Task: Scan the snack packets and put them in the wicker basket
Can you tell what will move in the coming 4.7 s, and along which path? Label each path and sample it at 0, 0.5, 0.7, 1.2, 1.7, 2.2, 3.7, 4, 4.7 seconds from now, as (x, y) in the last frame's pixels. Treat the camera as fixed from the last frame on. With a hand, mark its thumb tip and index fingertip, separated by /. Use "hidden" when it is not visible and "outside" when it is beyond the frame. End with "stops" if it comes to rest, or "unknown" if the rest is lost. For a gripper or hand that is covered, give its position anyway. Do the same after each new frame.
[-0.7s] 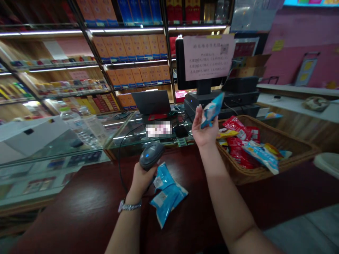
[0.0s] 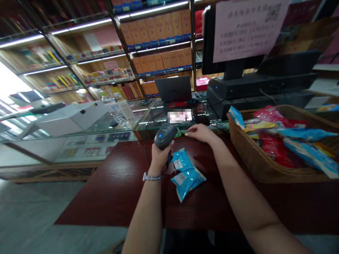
gray barcode scanner: (165, 136) (164, 137) (164, 136) (173, 138) (175, 139) (172, 139) (170, 137) (169, 137) (173, 139)
blue snack packet: (182, 159) (182, 157) (184, 144) (202, 117) (201, 117) (221, 102) (290, 123) stops
blue snack packet: (188, 182) (188, 182) (188, 182) (188, 182) (188, 182) (188, 182) hidden (193, 163) (191, 123)
left hand: (174, 143)/(174, 144) (173, 143)/(173, 145) (173, 143)/(173, 145) (180, 147)/(178, 150) (180, 149)/(177, 152) (179, 148)/(178, 148) (177, 145)/(176, 145) (177, 145)/(176, 146) (180, 147)/(177, 151)
right hand: (185, 136)/(188, 133) (177, 160)/(179, 152) (179, 148)/(180, 143) (198, 117)/(200, 115) (198, 117)/(199, 114) (230, 98)/(221, 99) unknown

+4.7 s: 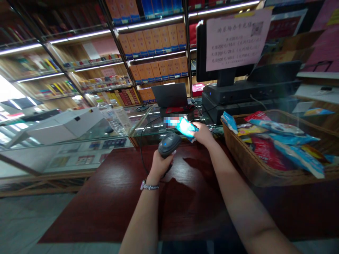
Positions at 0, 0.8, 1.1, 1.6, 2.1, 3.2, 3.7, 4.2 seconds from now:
gray barcode scanner: (169, 145) (168, 143) (169, 143) (169, 143) (163, 143) (161, 141) (162, 144) (167, 143)
blue snack packet: (186, 128) (253, 101) hidden hidden hidden hidden hidden hidden
wicker basket: (278, 149) (278, 149) (278, 149) (278, 149) (278, 149) hidden (261, 156) (248, 149)
pile of assorted snack packets: (273, 145) (273, 145) (273, 145) (273, 145) (273, 145) hidden (223, 162) (204, 168)
left hand: (176, 153)/(173, 157) (176, 152)/(174, 152) (176, 153)/(175, 152) (176, 153)/(175, 152) (173, 150)/(171, 151) (170, 150)/(170, 148) (169, 152)/(169, 151) (172, 155)/(172, 153)
right hand: (190, 132)/(188, 125) (251, 103)/(237, 101) (259, 106)/(241, 101) (258, 95)/(249, 98) (193, 137)/(192, 139) unknown

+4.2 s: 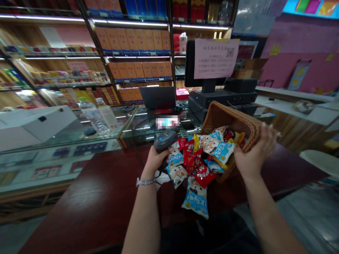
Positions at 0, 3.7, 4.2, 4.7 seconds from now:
gray barcode scanner: (165, 140) (164, 146) (173, 149) (182, 157)
wicker basket: (230, 140) (276, 133) (278, 140) (278, 140)
pile of assorted snack packets: (199, 159) (206, 159) stops
left hand: (170, 151)/(170, 149) (172, 156)/(173, 154) (179, 160)/(177, 159) (184, 170)/(183, 167)
right hand: (237, 145)/(265, 126) outside unknown

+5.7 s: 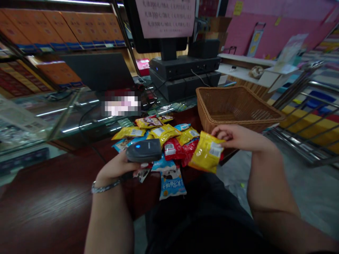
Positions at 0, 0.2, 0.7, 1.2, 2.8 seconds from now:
gray barcode scanner: (144, 151) (129, 146) (126, 146) hidden (74, 130)
yellow snack packet: (207, 152) (202, 144) (176, 135) (177, 132) (177, 132)
left hand: (146, 166)/(146, 165) (137, 158)/(140, 157) (134, 158)/(137, 156) unknown
right hand: (220, 150)/(214, 144) (212, 143)/(210, 143) (185, 131)/(183, 127) (181, 192)/(160, 174) unknown

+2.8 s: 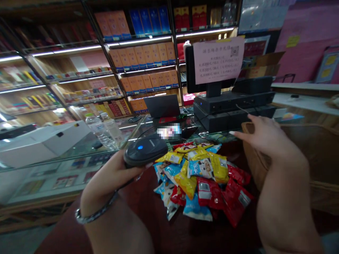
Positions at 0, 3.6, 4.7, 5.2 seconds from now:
gray barcode scanner: (145, 151) (136, 142) (146, 142) (159, 139)
left hand: (148, 166)/(147, 160) (140, 157)/(140, 153) (149, 155)/(147, 155) (161, 154)/(164, 148)

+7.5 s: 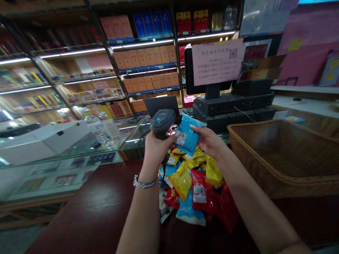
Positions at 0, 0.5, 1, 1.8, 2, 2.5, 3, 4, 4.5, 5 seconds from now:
gray barcode scanner: (163, 122) (160, 122) (158, 133) (167, 134) (165, 133) (163, 132) (164, 132) (175, 136) (171, 130) (170, 130)
yellow snack packet: (213, 171) (213, 171) (213, 171) (213, 171) (213, 171) (213, 171) (216, 167) (197, 125) (235, 113) hidden
blue snack packet: (188, 134) (187, 142) (204, 126) (202, 128) (234, 116) (288, 169) stops
left hand: (178, 135)/(170, 134) (175, 136)/(168, 135) (164, 147)/(163, 147) (172, 148)/(166, 150) (169, 148)/(166, 146) (170, 149)/(166, 147) (170, 149)/(167, 147) (179, 150)/(174, 152) (178, 146)/(174, 145) (178, 146)/(173, 145)
right hand: (192, 126)/(189, 124) (193, 128)/(192, 131) (214, 116)/(212, 117) (212, 116)/(209, 117) (247, 109)/(243, 104) (221, 133)/(219, 130) (216, 167)/(216, 159) (205, 121)/(204, 125) (224, 118)/(224, 121) (231, 120)/(230, 121)

